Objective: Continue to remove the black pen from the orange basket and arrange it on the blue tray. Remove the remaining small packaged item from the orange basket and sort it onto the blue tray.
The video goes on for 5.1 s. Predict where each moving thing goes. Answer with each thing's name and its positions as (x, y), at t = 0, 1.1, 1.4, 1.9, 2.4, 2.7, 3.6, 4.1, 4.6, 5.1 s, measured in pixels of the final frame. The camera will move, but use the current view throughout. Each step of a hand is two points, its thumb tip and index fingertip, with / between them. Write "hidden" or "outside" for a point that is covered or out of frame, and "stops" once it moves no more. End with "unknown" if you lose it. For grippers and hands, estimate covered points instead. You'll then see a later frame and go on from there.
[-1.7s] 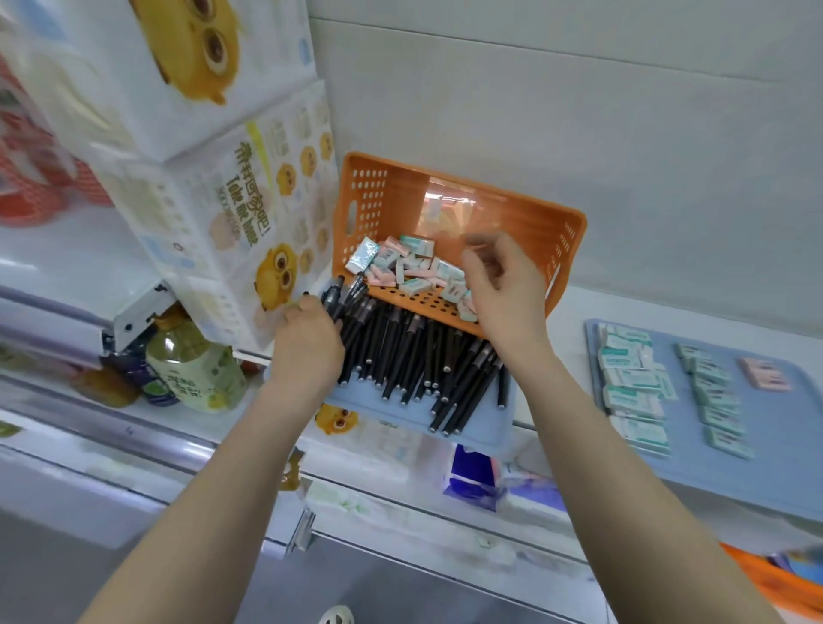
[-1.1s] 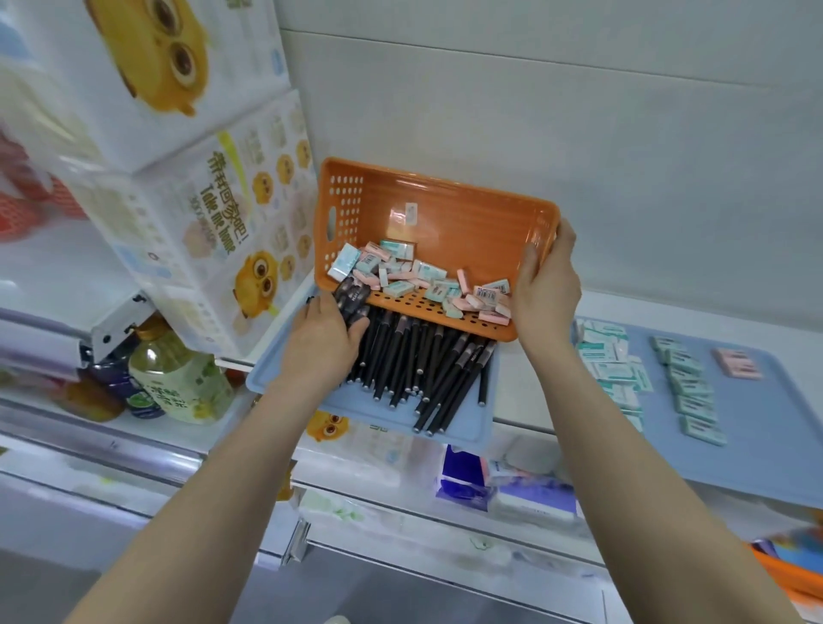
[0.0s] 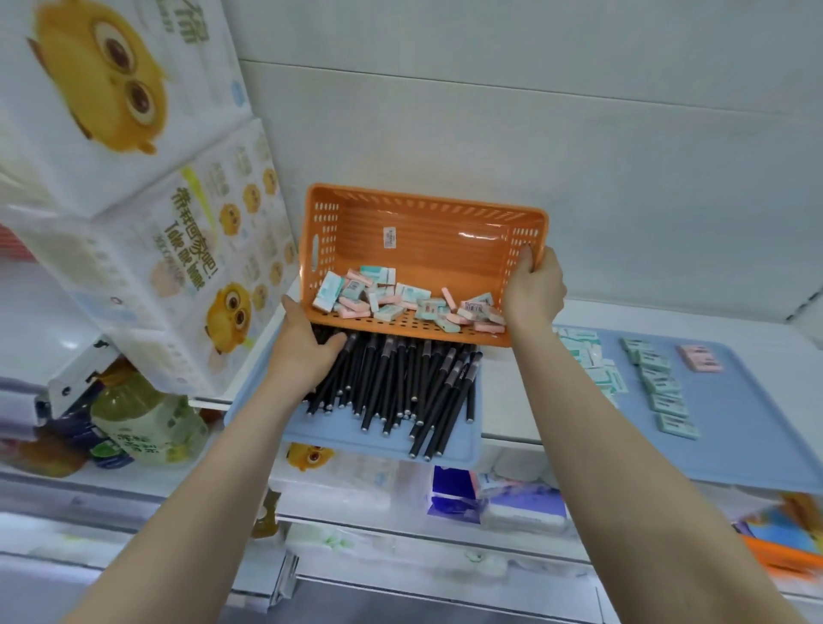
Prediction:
large white and green eraser: hidden hidden hidden hidden (390, 268) (386, 270) (485, 292) (626, 378) (622, 389) (598, 318)
large white and green eraser: hidden hidden hidden hidden hidden hidden (457, 312) (524, 351) (556, 409) (556, 389)
left hand: (344, 330)/(281, 291) (383, 306)/(394, 295) (409, 315)/(390, 287) (385, 297)/(409, 282) (378, 269)/(385, 242) (397, 268)/(390, 256) (457, 278)/(470, 277) (540, 340)/(550, 317) (560, 397)/(586, 380) (557, 374)/(559, 342)
right hand: (537, 248)/(524, 255) (428, 308)/(442, 306) (427, 319)/(427, 302) (427, 311)/(428, 293) (447, 303)/(439, 288) (443, 299)/(434, 293) (510, 295)/(509, 283) (624, 386)/(616, 367) (607, 393)/(603, 369) (592, 325)/(584, 310)

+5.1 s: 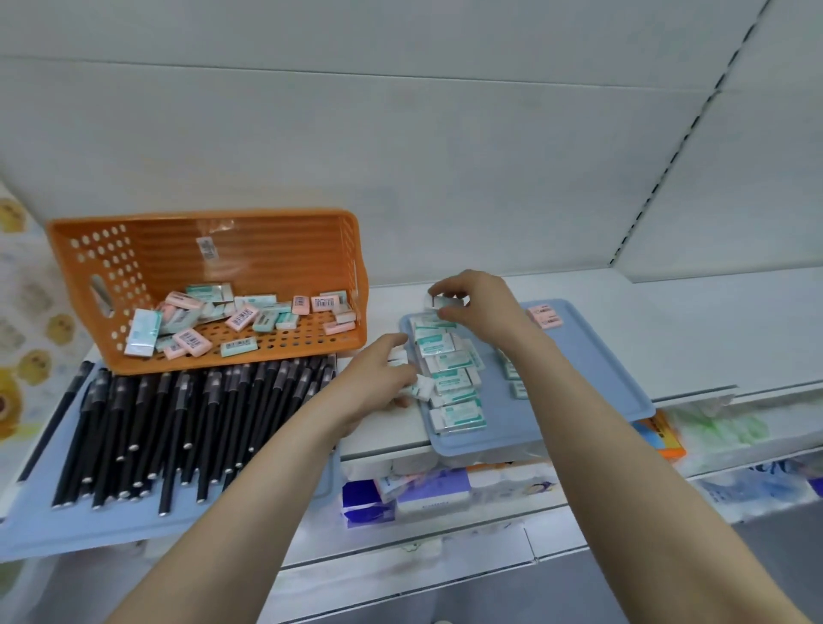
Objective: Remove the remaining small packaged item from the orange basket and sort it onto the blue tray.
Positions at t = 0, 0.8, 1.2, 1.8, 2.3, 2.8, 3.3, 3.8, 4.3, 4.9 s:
large white and green eraser: (417, 385) (409, 327) (441, 306) (433, 320) stops
large white and green eraser: (397, 356) (403, 346) (406, 340) (451, 317) (440, 341) stops
small pink eraser: hidden hidden hidden hidden (406, 354) (538, 310) (581, 330) (567, 348) (560, 344) hidden
left hand: (410, 372)/(411, 336) (403, 333)/(413, 294) (403, 339)/(400, 303) (414, 321)/(405, 303) (425, 370)/(427, 309) (464, 331)/(482, 297) (510, 337)/(519, 321) (519, 349)/(518, 325) (521, 348)/(519, 324) (438, 322)/(447, 310)
right hand: (440, 311)/(431, 297) (435, 309)/(425, 305) (465, 299)/(459, 295) (461, 303)/(453, 293) (451, 343)/(455, 342) (546, 321)/(543, 300) (590, 334)/(582, 328) (580, 352)/(572, 340) (569, 347)/(559, 340) (503, 296)/(494, 292)

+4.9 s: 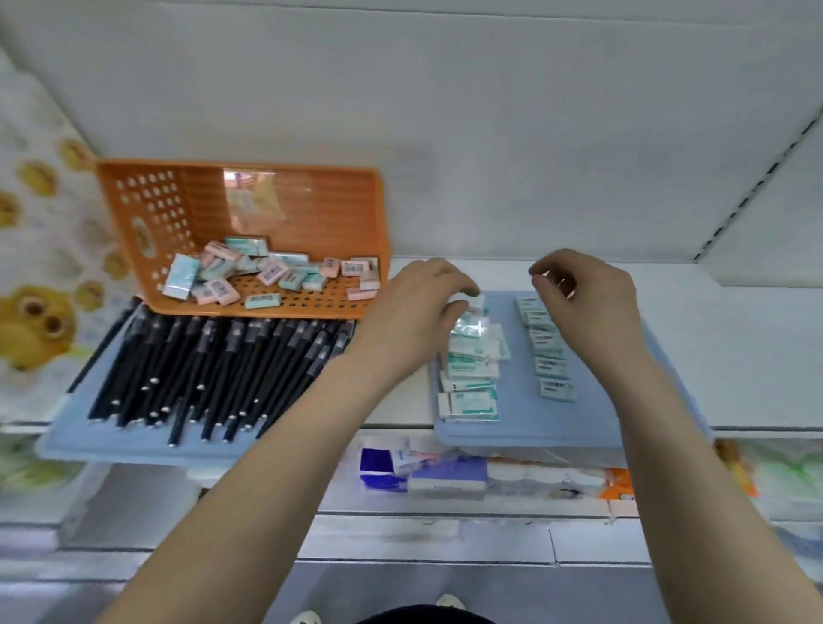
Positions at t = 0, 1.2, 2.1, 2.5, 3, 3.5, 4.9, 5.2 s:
small pink eraser: hidden hidden (303, 253) (318, 249) (592, 303) (624, 347) (618, 350) (618, 350)
small green eraser: hidden hidden hidden (259, 218) (430, 255) (534, 264) (596, 292) (585, 294)
large white and green eraser: hidden hidden (286, 264) (280, 246) (452, 286) (562, 291) (519, 256) (514, 261)
left hand: (460, 300)/(473, 289) (305, 283)/(293, 270) (304, 273)/(303, 250) (288, 217)/(290, 212) (467, 258)/(457, 250) (569, 261)/(558, 255) (518, 255)/(518, 270) (514, 265)/(519, 273)
right hand: (542, 280)/(532, 275) (299, 295)/(317, 277) (306, 263)/(304, 234) (328, 258)/(323, 232) (589, 316)/(583, 293) (626, 351)/(624, 339) (603, 297)/(585, 280) (590, 305)/(584, 275)

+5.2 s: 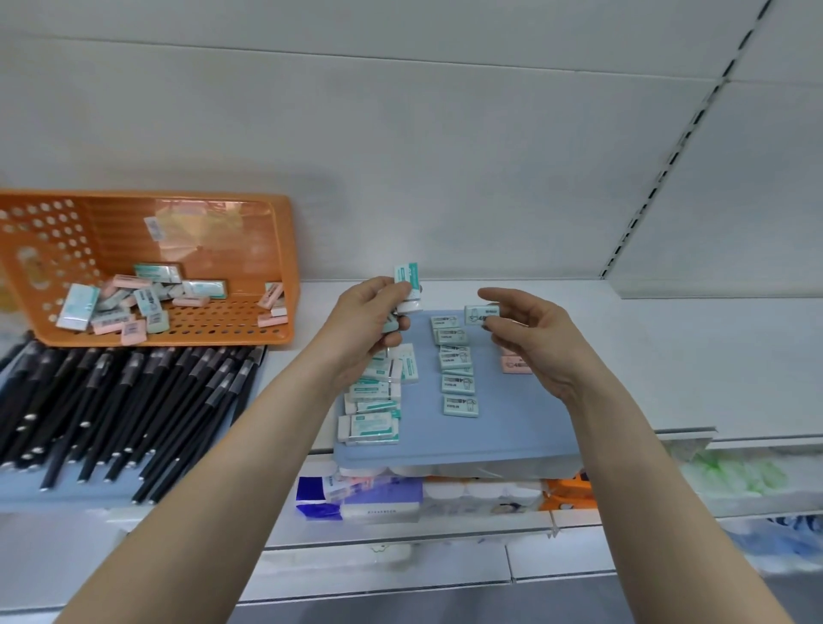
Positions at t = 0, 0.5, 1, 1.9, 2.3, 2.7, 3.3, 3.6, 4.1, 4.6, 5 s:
small green eraser: (482, 313) (467, 298) (448, 321) hidden hidden hidden hidden hidden hidden hidden hidden
large white and green eraser: (408, 283) (396, 277) (405, 280) (396, 343) (374, 347) stops
small green eraser: hidden hidden hidden hidden (343, 317) (427, 307) (493, 380) (460, 392) stops
small green eraser: hidden hidden hidden (333, 338) (337, 347) (352, 336) (410, 322) (426, 335) (441, 347) (470, 337) (475, 365)
left hand: (408, 287)/(415, 295) (396, 281)/(404, 287) (401, 291)/(397, 283) (334, 285)/(348, 301) (330, 299)/(350, 288) (343, 291)/(369, 303) (410, 331)/(422, 316) (430, 337)/(422, 326) (428, 336)/(434, 332) (377, 338)/(403, 302) (405, 335)/(405, 303)
right hand: (486, 323)/(480, 294) (476, 291)/(471, 270) (452, 310)/(434, 307) (416, 339)/(412, 330) (379, 319)/(380, 321) (441, 310)/(436, 296) (503, 379)/(506, 369) (472, 390)/(476, 387) (451, 350)/(444, 335) (479, 341)/(471, 336) (488, 353)/(478, 343)

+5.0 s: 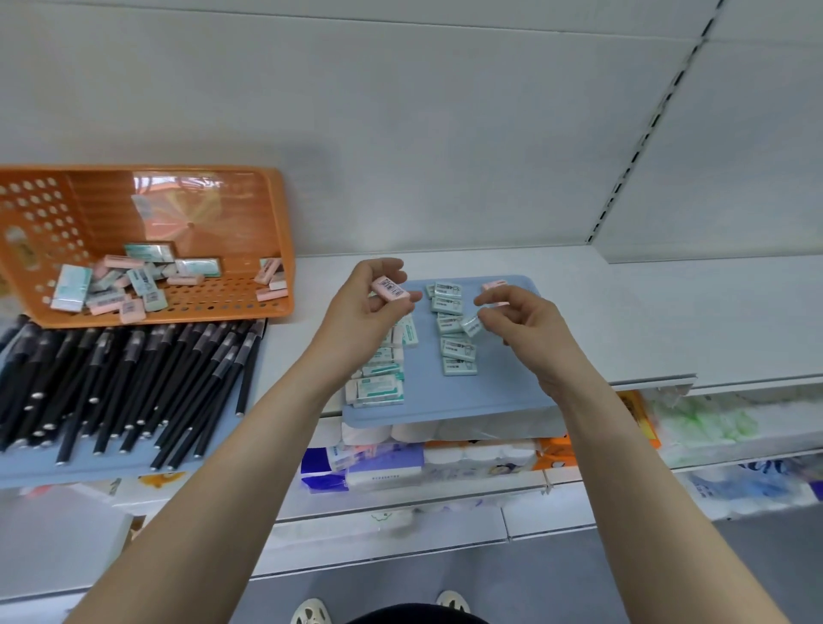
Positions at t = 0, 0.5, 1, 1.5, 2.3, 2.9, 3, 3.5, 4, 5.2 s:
small pink eraser: (390, 288) (393, 298) (428, 301) (516, 308) (514, 341) (511, 328) (517, 334) stops
large white and green eraser: hidden hidden hidden hidden hidden hidden hidden (199, 267) (199, 267) (226, 257)
left hand: (406, 298)/(405, 267) (402, 310)/(411, 279) (429, 313)/(429, 280) (459, 312)/(471, 291) (467, 347)/(477, 327) (484, 351)/(475, 308) (454, 333)/(457, 302) (156, 304)/(127, 259) (176, 298)/(132, 240) (181, 252)/(173, 249)
right hand: (485, 313)/(475, 305) (477, 320)/(472, 306) (445, 301)/(442, 297) (530, 298)/(518, 306) (525, 340)/(528, 335) (503, 322)/(506, 311) (495, 294)/(494, 289) (233, 299)/(206, 280) (191, 275)/(170, 236) (214, 257)/(216, 223)

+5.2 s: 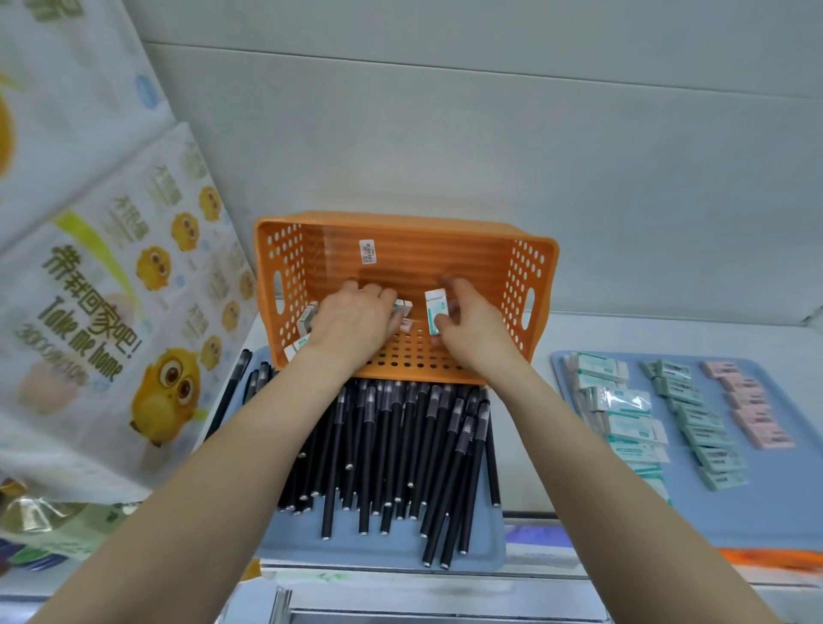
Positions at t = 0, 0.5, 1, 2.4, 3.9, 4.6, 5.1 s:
large white and green eraser: (437, 310) (444, 316) (612, 341) (613, 380) hidden hidden hidden
large white and green eraser: (400, 309) (413, 288) (505, 266) (616, 329) (666, 429) stops
handful of small green and pink erasers: hidden hidden (464, 286) (582, 368) (595, 387) (621, 354) (631, 411)
white and green eraser: hidden hidden hidden (772, 532) (772, 532) outside (815, 562)
left hand: (404, 304)/(384, 296) (411, 300)/(406, 270) (498, 278)/(495, 248) (600, 329)/(597, 322) (592, 357)/(613, 360) (608, 321)/(624, 320) (631, 393)/(635, 378)
right hand: (439, 313)/(438, 276) (449, 316)/(446, 290) (632, 341)/(633, 316) (637, 371)/(632, 366) (668, 397)/(674, 401) (734, 439)/(735, 429) (697, 486)/(696, 474)

